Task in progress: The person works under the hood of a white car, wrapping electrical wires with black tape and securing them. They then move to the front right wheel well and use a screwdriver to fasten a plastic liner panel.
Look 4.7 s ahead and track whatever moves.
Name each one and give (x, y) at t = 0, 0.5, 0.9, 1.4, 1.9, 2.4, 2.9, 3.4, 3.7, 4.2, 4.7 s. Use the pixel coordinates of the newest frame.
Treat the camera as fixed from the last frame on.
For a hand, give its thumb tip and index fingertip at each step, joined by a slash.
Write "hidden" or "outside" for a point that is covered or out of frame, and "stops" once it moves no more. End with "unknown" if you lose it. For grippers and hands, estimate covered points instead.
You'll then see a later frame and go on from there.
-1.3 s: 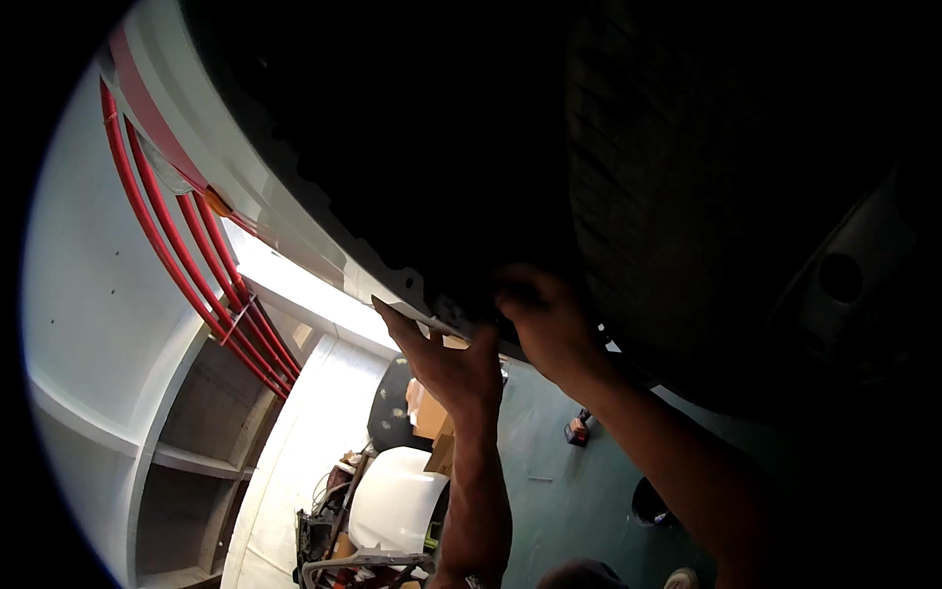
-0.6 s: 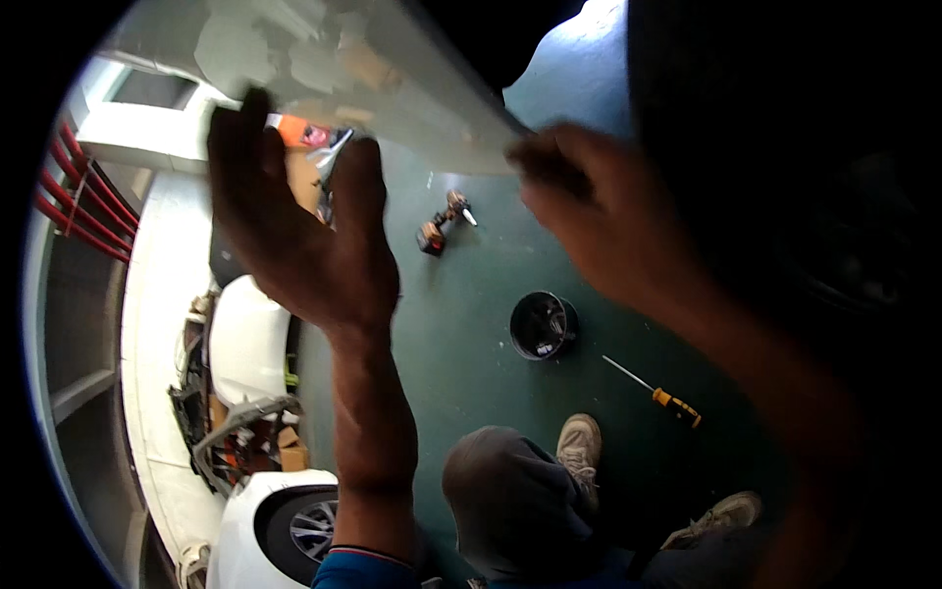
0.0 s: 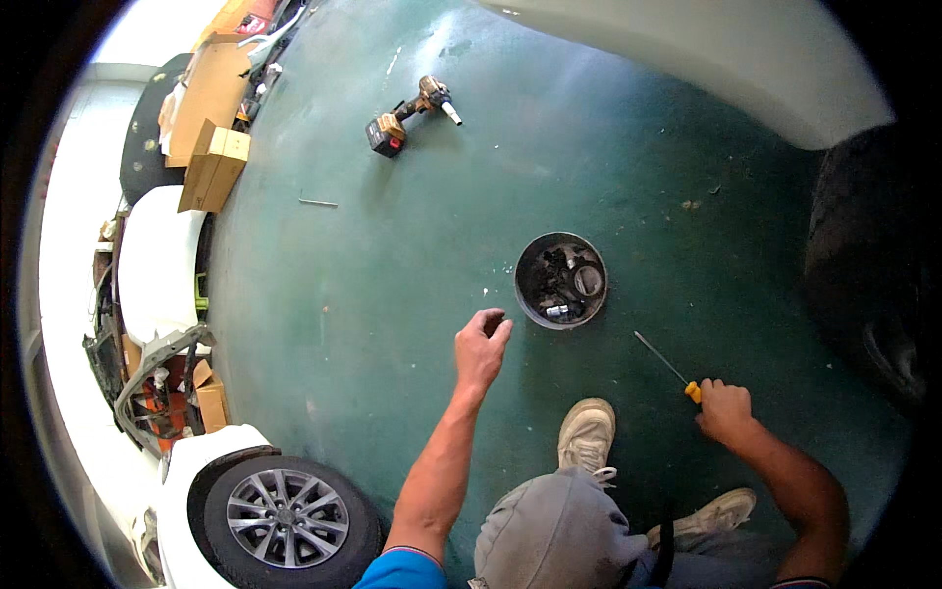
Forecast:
yellow and black screwdriver: (684, 381) (699, 385) (711, 378) (725, 377) (729, 384) (740, 383) hidden hidden hidden hidden hidden
small dark screw: hidden hidden (553, 282) (579, 323) (611, 332) (625, 334) (187, 233) hidden hidden hidden hidden
left hand: (507, 321)/(499, 312) (548, 280)/(548, 282) (551, 286)/(548, 279) (566, 328)/(569, 313) (599, 333)/(602, 317) (612, 338)/(616, 321) (159, 254)/(156, 185) unknown
right hand: (701, 420)/(710, 395) (719, 415)/(726, 392) (736, 408)/(739, 382) (778, 425)/(778, 369) (786, 440)/(786, 387) (795, 449)/(803, 393) unknown

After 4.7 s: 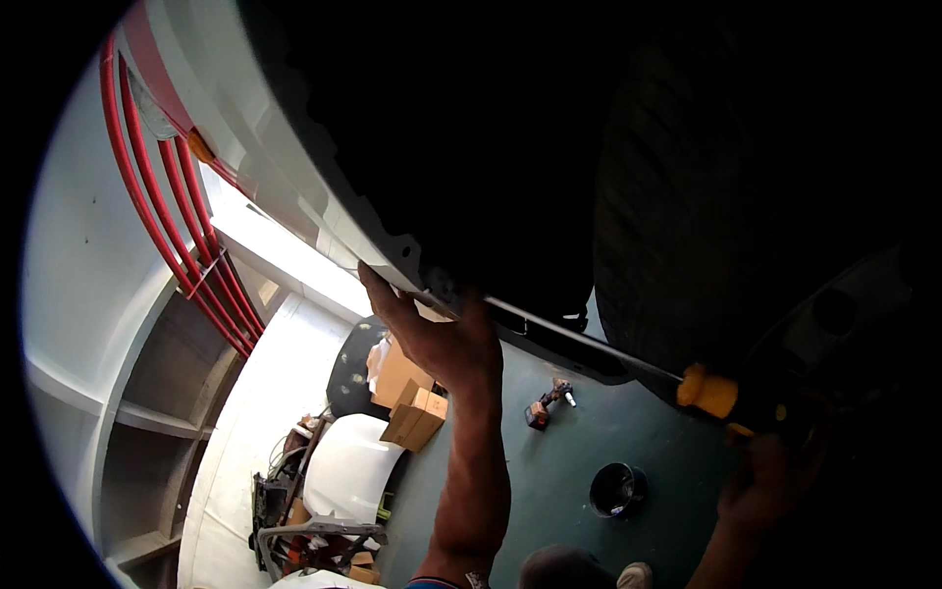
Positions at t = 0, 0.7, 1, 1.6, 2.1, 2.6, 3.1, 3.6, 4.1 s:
yellow and black screwdriver: (662, 374) (628, 362) (626, 360) (621, 364) (630, 360) (634, 362) (641, 351) (675, 334) (653, 347)
right hand: (761, 427)/(790, 384) (723, 423)/(766, 371) (721, 421)/(763, 362) (754, 405)/(777, 343) (749, 426)/(762, 357) (758, 408)/(765, 359) (743, 404)/(759, 334) (760, 426)/(742, 335) (718, 422)/(717, 349)

